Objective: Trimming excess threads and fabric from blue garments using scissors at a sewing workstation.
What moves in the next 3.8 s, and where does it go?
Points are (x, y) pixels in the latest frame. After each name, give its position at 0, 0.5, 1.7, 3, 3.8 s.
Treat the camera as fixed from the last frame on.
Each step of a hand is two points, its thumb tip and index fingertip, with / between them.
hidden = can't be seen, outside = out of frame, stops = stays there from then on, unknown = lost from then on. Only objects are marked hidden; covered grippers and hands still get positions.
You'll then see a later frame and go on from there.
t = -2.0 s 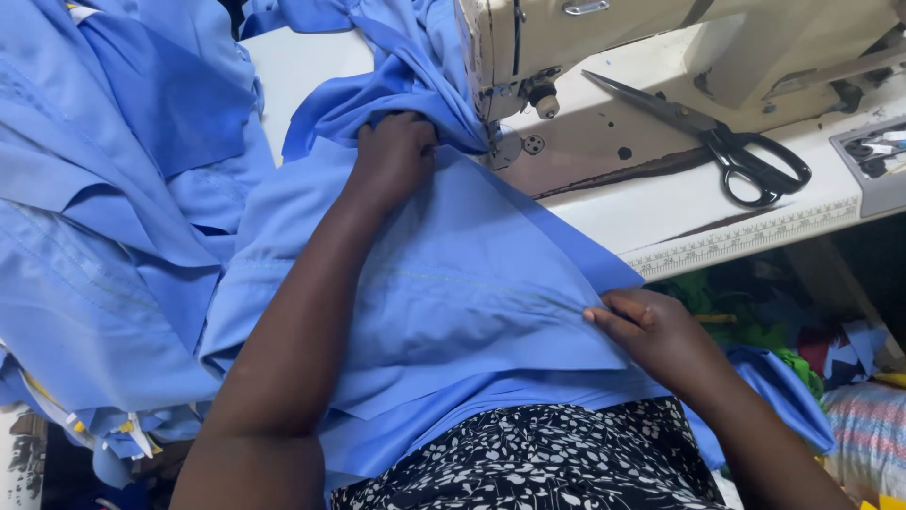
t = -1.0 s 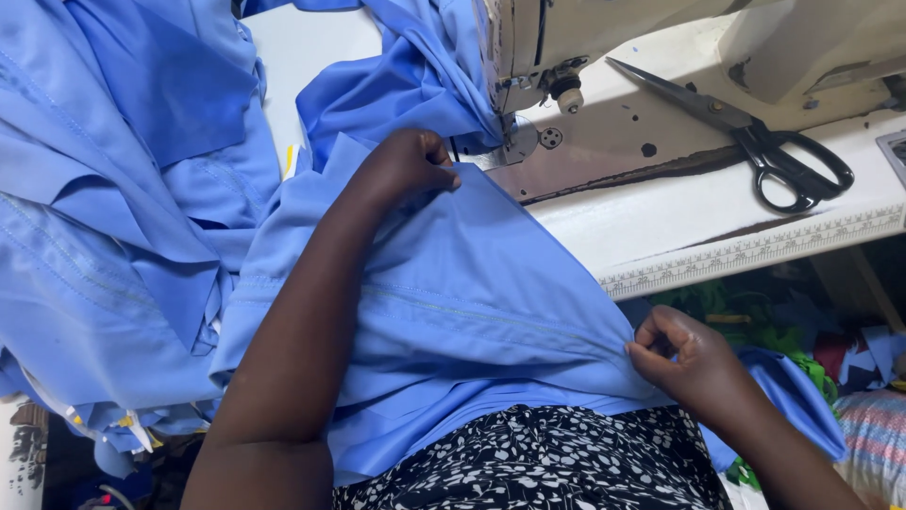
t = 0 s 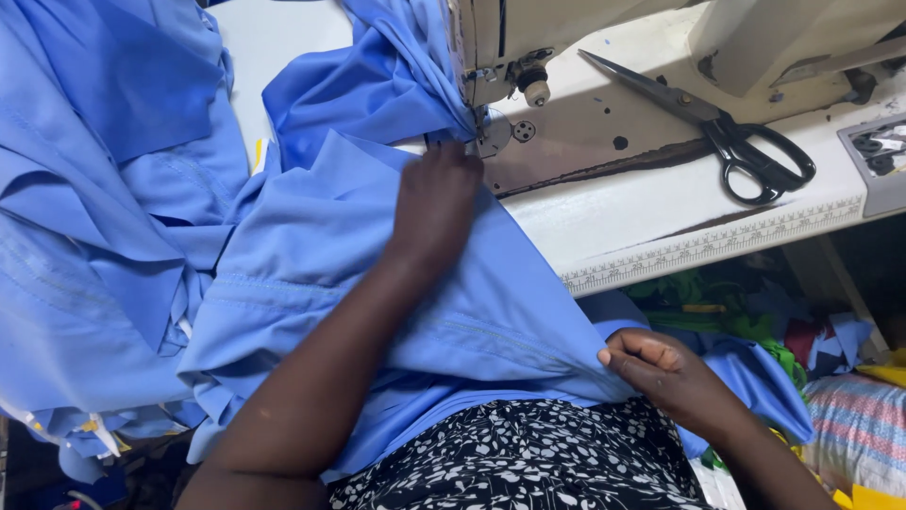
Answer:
blue garment with striped trim and darker panel: (411, 283) (398, 256) (396, 245) (371, 237) (357, 223)
left hand: (467, 180)/(469, 172) (509, 220)/(491, 158) (509, 210)/(501, 145) (422, 385)/(440, 312) (422, 328)/(420, 305)
right hand: (604, 352)/(621, 376) (643, 249)/(633, 252) (851, 73)/(839, 100) (519, 349)/(503, 318) (499, 359)/(484, 337)

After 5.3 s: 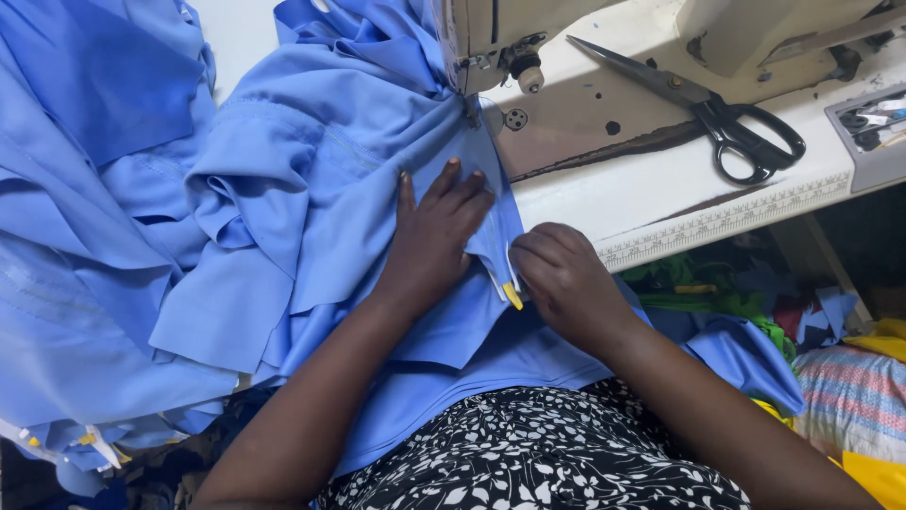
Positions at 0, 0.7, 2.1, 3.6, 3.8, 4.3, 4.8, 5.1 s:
blue garment with striped trim and darker panel: (354, 191) (359, 176) (351, 164) (311, 125) (307, 125) (349, 146) (422, 250) (427, 251)
left hand: (458, 247)/(493, 197) (491, 241)/(490, 233) (482, 232)/(503, 207) (457, 155)/(474, 150) (464, 149)/(476, 137) (358, 167)/(329, 169) (419, 327)/(431, 220) (377, 238)/(364, 237)
right hand: (513, 275)/(509, 256) (518, 269)/(520, 260) (494, 242)/(500, 231) (817, 56)/(820, 82) (825, 54)/(826, 86) (822, 64)/(829, 49) (522, 319)/(501, 311) (531, 337)/(528, 353)

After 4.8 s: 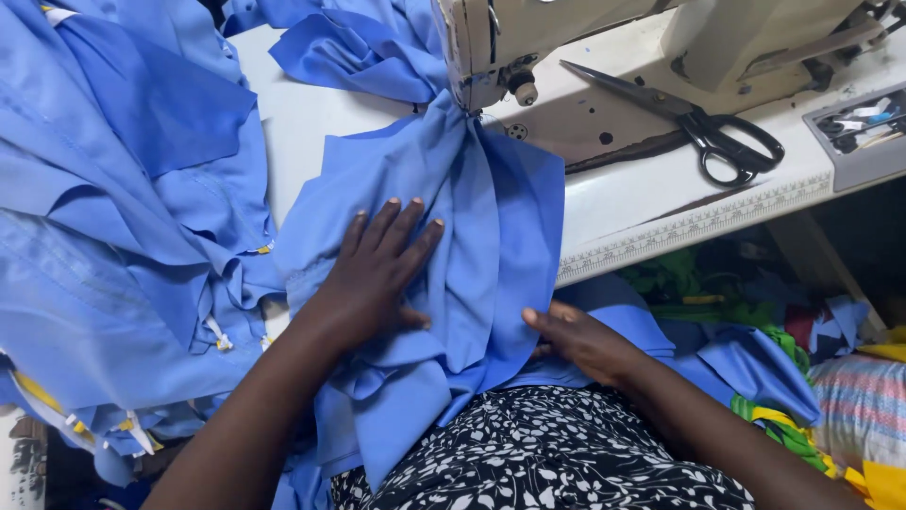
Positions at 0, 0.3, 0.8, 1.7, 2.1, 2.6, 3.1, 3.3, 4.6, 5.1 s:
black-handled scissors: (689, 116) (689, 116) (689, 116) (689, 116) (689, 116) (689, 116) (689, 116) (689, 116) (689, 116) (689, 256)
blue garment with striped trim and darker panel: (432, 255) (436, 260) (441, 255) (451, 248) (449, 241) (439, 217) stops
light blue garment with elastic band: (85, 290) (85, 290) (85, 290) (85, 290) (13, 314) (272, 312) (380, 409) (392, 387) (434, 328) (444, 355)
small white and yellow trim scrap: hidden hidden hidden hidden hidden hidden hidden (541, 262) (549, 182) (562, 244)
left hand: (429, 328)/(440, 227) (391, 248)/(379, 247) (408, 148)/(418, 132) (441, 199)/(442, 177) (86, 230)/(77, 265) (450, 402)/(457, 397) (513, 286)/(515, 280) (551, 315)/(530, 328) (562, 213)/(550, 204) (581, 277)/(570, 270)
right hand: (524, 318)/(505, 314) (535, 338)/(532, 354) (527, 340)/(518, 345) (563, 326)/(575, 344) (563, 335)/(569, 345) (563, 296)/(489, 317) (544, 379)/(520, 340) (569, 369)/(567, 301) (704, 199)/(710, 185) (682, 314)/(712, 327)

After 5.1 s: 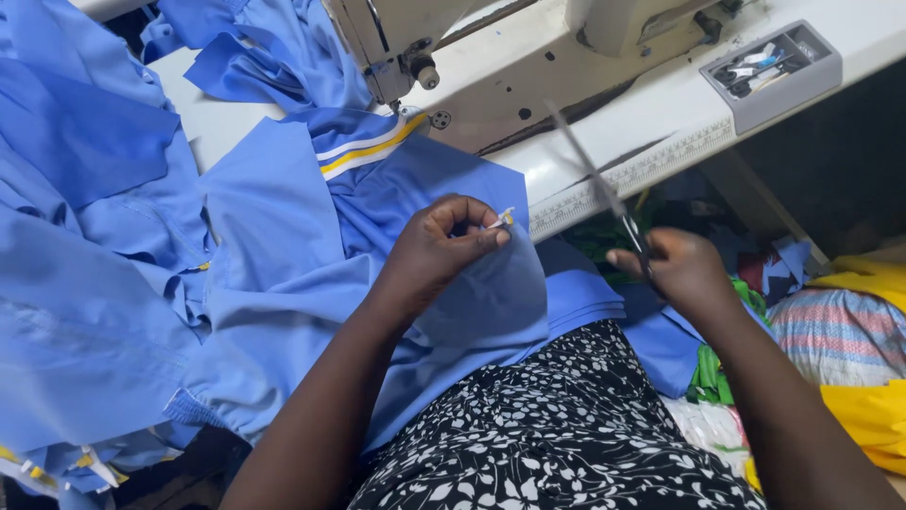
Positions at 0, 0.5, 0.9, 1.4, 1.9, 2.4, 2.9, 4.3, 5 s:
black-handled scissors: (619, 210) (636, 314) (623, 334) (664, 283) (609, 80) (609, 80) (595, 95) (558, 370) (563, 371)
light blue garment with elastic band: (382, 326) (345, 360) (345, 364) (360, 363) (349, 345) (341, 333) (335, 335) (294, 361) (300, 358)
small white and yellow trim scrap: (505, 217) (487, 234) (516, 254) (488, 40) stops
left hand: (502, 235)/(493, 230) (497, 281)/(480, 270) (521, 314)/(508, 303) (520, 291)/(517, 284) (493, 270)/(490, 254) (493, 250)/(480, 240) (439, 262)/(444, 261) (385, 274)/(384, 282) (387, 274)/(388, 279)
right hand: (616, 262)/(645, 271) (632, 393)/(675, 365) (623, 403)/(676, 392) (656, 365)/(661, 362) (526, 245)/(492, 216) (514, 254)/(518, 245) (623, 160)/(621, 151) (614, 437)/(613, 422) (621, 439)/(617, 421)

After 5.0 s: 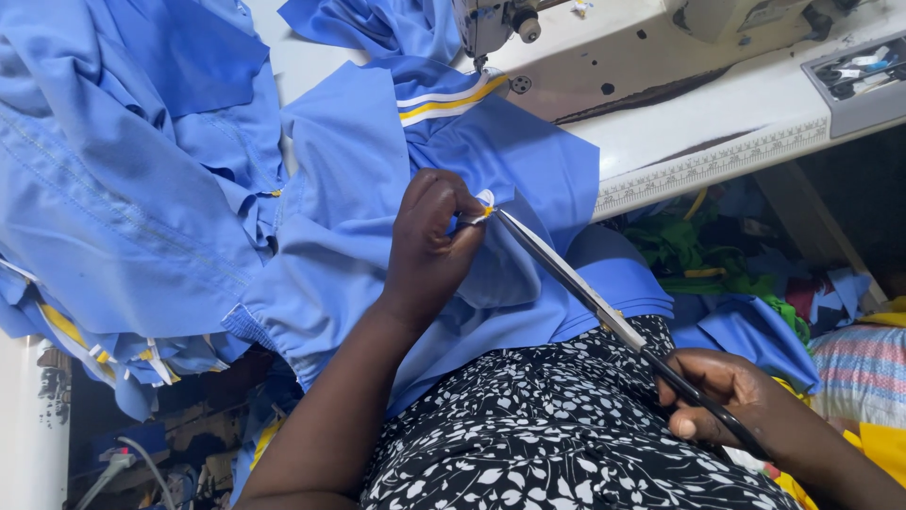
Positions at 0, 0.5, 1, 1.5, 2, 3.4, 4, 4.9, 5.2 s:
black-handled scissors: (627, 337) (626, 334) (632, 315) (615, 325) (612, 320) (700, 53) stops
light blue garment with elastic band: (375, 283) (376, 284) (376, 282) (372, 292) (374, 292) (395, 282) (429, 261) (426, 259) (422, 254)
left hand: (471, 215)/(473, 218) (471, 221)/(491, 208) (483, 204)/(464, 209) (493, 223)/(498, 164) (499, 203)/(523, 192) (510, 201)/(532, 186) (556, 161)/(544, 149) (590, 159)/(593, 135) (561, 191)/(559, 156)
right hand: (668, 418)/(664, 403) (667, 416)/(662, 404) (667, 399)/(664, 391) (648, 416)/(652, 400) (639, 401)/(642, 389) (548, 244)/(543, 214) (553, 269)/(548, 264) (580, 252)/(588, 204) (587, 213)/(585, 193)

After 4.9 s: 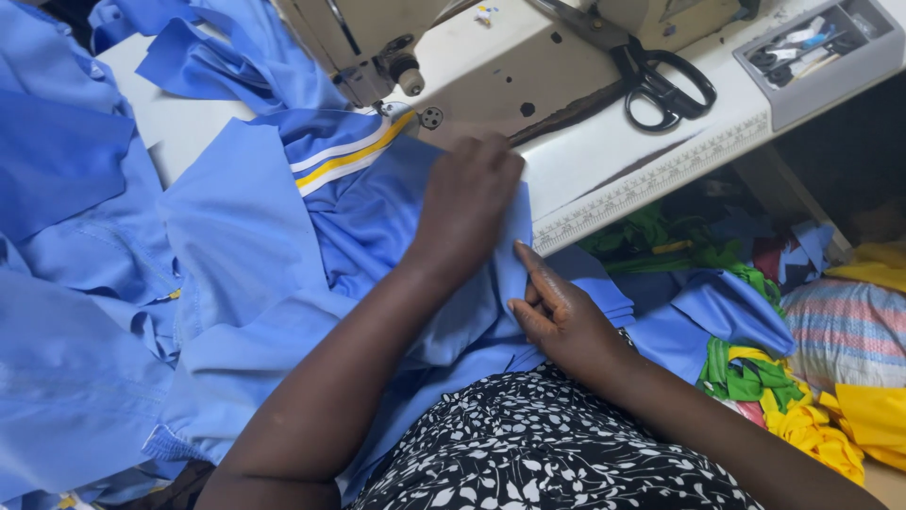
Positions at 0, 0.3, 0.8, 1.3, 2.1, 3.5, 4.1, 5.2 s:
blue garment with striped trim and darker panel: (347, 213) (340, 219) (290, 219) (292, 218) (276, 198) (277, 193) (278, 199) (274, 190)
light blue garment with elastic band: (347, 347) (339, 347) (318, 361) (312, 351) (304, 337) (295, 334) (294, 336) (287, 329)
left hand: (512, 197)/(510, 172) (482, 246)/(474, 205) (411, 231)/(404, 194) (407, 227)/(399, 200) (414, 210)/(390, 150) (403, 212)/(375, 169) (404, 214)/(376, 163) (410, 207)/(390, 145)
right hand: (517, 305)/(518, 247) (514, 269)/(509, 243) (452, 160)/(451, 147) (385, 169)/(364, 153) (624, 62)/(621, 54) (364, 141)/(366, 136) (378, 159)/(368, 147) (614, 50)/(618, 33)

